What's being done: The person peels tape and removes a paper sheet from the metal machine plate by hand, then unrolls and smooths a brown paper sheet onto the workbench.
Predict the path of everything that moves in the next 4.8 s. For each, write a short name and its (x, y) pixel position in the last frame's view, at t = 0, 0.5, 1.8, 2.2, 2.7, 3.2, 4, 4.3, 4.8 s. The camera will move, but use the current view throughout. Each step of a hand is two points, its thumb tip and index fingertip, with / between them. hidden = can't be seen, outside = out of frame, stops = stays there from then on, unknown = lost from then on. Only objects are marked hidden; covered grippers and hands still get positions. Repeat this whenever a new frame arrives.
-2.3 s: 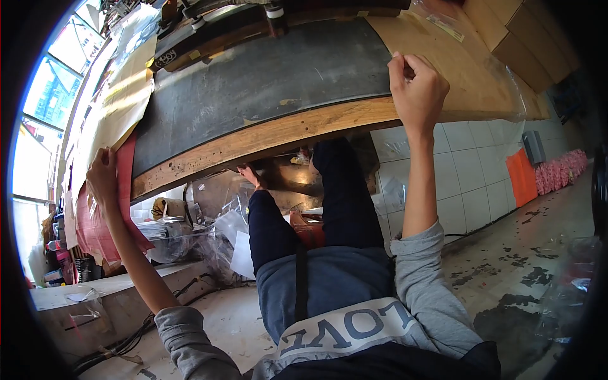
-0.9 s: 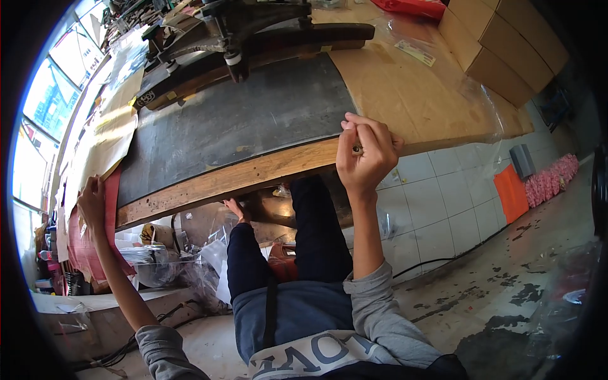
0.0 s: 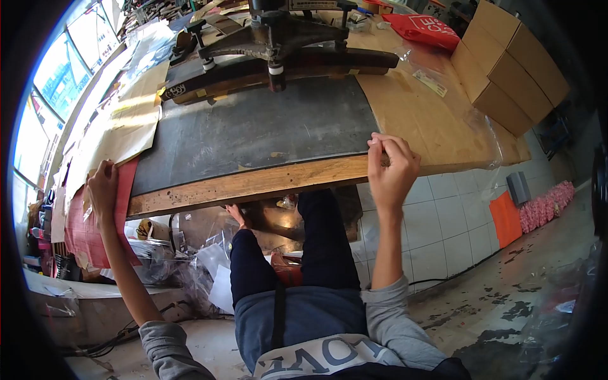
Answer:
large brown paper sheet: (432, 109) (429, 102) (426, 99) (424, 98) (426, 103) (427, 102) (423, 104) stops
right hand: (374, 140)/(374, 143) (383, 124)/(388, 116) (393, 107)/(372, 93) (399, 108)/(382, 93) (394, 108)/(382, 97) (395, 107)/(384, 95) (397, 107)/(385, 96) stops

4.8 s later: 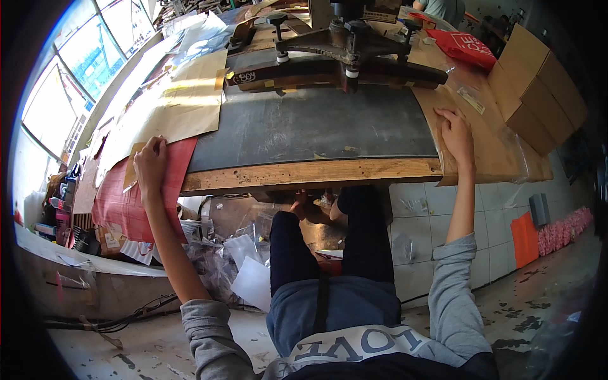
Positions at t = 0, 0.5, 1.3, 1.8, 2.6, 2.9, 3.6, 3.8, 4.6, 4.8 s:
right hand: (449, 121)/(438, 108) (448, 120)/(439, 108) (457, 116)/(465, 105) (263, 141)/(259, 129) (262, 146)/(257, 142) (263, 144)/(256, 144) (352, 119)/(350, 116) (419, 110)/(426, 102) (422, 97)/(421, 84) (421, 99)/(420, 86)

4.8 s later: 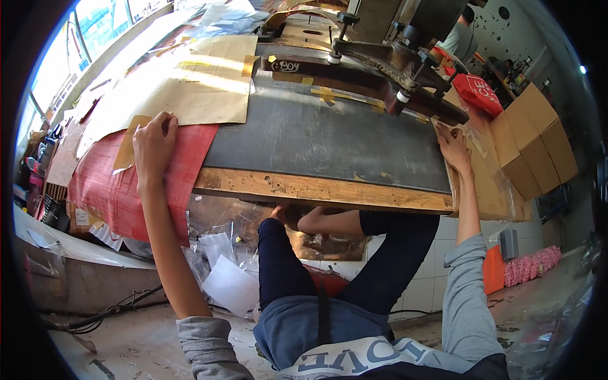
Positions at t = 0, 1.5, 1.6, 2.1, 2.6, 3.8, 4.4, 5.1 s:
right hand: (440, 137)/(440, 124) (451, 133)/(452, 131) (453, 134)/(454, 132) (453, 131)/(455, 134) (456, 130)/(455, 131) (455, 130)/(457, 134) stops

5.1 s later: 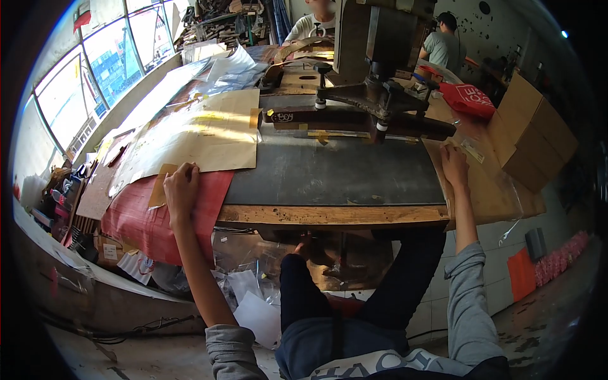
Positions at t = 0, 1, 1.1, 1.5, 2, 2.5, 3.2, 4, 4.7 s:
right hand: (442, 147)/(445, 150) (445, 155)/(439, 148) (445, 155)/(439, 148) (445, 154)/(439, 148) (445, 155)/(440, 148) (434, 162)/(439, 161) (436, 162)/(441, 158) (442, 161)/(442, 156) (442, 162)/(446, 157)

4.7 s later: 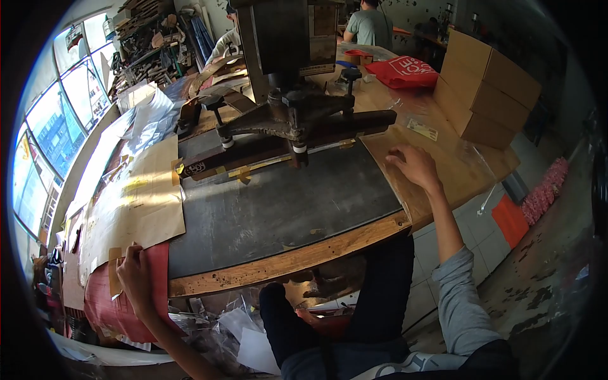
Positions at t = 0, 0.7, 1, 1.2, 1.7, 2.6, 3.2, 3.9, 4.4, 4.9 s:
left hand: (139, 253)/(138, 251) (141, 252)/(139, 251) (139, 253)/(137, 250) (139, 255)/(138, 252) (139, 255)/(137, 251) (137, 254)/(137, 252) (139, 255)/(138, 252) (321, 246)/(319, 235) (404, 235)/(401, 192) (402, 232)/(400, 191)
right hand: (388, 159)/(392, 151) (385, 169)/(377, 156) (388, 167)/(383, 159) (390, 167)/(385, 160) (387, 171)/(378, 166) (387, 171)/(381, 167) (390, 174)/(383, 168) (391, 175)/(385, 168) (449, 169)/(446, 160) (449, 169)/(450, 159)

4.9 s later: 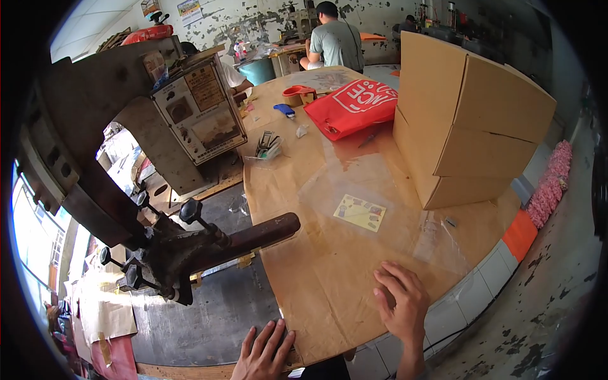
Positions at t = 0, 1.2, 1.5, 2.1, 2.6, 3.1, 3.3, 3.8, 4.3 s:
large brown paper sheet: (350, 233) (350, 233) (350, 233) (359, 239) (361, 238) (363, 235) stops
left hand: (295, 367)/(289, 333) (288, 371)/(281, 346) (282, 369)/(277, 356) stops
right hand: (378, 291)/(381, 276) (316, 366)/(313, 362) (291, 357)/(289, 354) (294, 347)/(287, 341) (275, 330)/(256, 310) (283, 325)/(262, 308) (282, 316)/(264, 296) (278, 321)/(265, 310) (282, 311)/(270, 301)

